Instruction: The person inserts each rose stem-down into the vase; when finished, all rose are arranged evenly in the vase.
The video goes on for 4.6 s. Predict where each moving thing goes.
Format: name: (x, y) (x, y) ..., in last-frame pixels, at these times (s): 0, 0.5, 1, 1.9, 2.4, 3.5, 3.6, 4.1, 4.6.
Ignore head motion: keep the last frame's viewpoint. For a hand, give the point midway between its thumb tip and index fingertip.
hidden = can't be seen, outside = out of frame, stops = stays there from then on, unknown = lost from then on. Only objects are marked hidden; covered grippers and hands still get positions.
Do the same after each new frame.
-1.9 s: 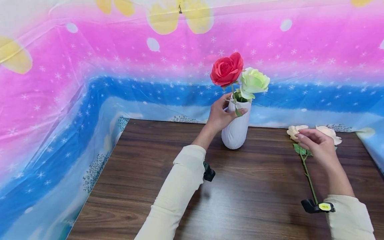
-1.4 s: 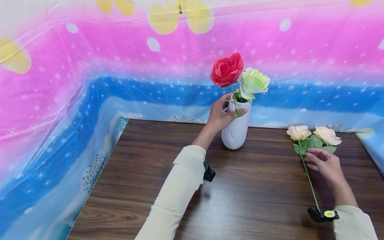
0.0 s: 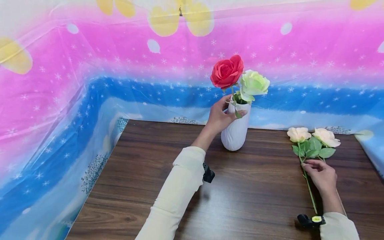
peach rose with narrow leaves: (298, 137) (298, 137) (299, 137) (307, 143) (303, 135) (309, 116) (309, 114) (311, 105) (323, 96)
right hand: (295, 161) (294, 161) (294, 162) (293, 164) (288, 159) (288, 143) (288, 142) (288, 136) (290, 128)

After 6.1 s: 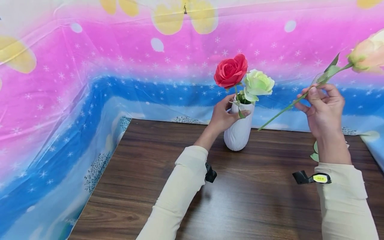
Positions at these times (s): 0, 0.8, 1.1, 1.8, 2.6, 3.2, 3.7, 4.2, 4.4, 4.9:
peach rose with narrow leaves: (365, 59) (373, 45) (374, 41) (375, 37) (343, 47) (318, 55) (298, 61) (291, 65) (287, 66) (282, 66)
right hand: (302, 89) (321, 64) (322, 60) (301, 64) (276, 77) (262, 84) (251, 91) (252, 93) (260, 85) (256, 81)

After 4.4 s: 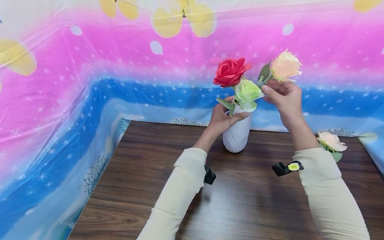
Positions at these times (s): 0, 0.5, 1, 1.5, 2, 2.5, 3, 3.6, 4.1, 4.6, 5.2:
peach rose with narrow leaves: (284, 68) (279, 68) (270, 73) (269, 76) stops
right hand: (257, 87) (254, 83) (248, 87) (246, 91) (246, 95) (258, 108) (286, 132) (329, 163) (330, 169) (326, 168) (326, 169)

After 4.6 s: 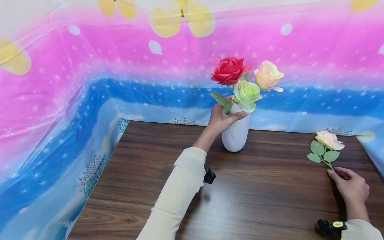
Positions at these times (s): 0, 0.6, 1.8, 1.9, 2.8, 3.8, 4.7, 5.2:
pale pink rose with broad leaves: (328, 141) (329, 142) (320, 131) (320, 130) (323, 110) (309, 92) (318, 40) (333, 12)
right hand: (325, 167) (324, 168) (318, 155) (318, 153) (312, 144) (291, 129) (288, 94) (294, 75)

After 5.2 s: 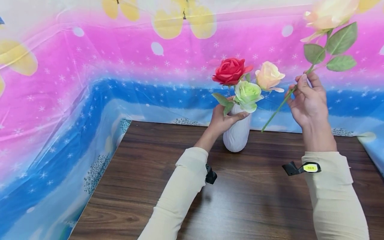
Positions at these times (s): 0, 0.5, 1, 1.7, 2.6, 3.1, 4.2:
pale pink rose with broad leaves: (331, 15) (359, 10) (369, 11) (353, 10) (292, 46) (302, 46) (294, 69)
right hand: (295, 76) (306, 58) (313, 55) (291, 65) (253, 88) (267, 77) (261, 83)

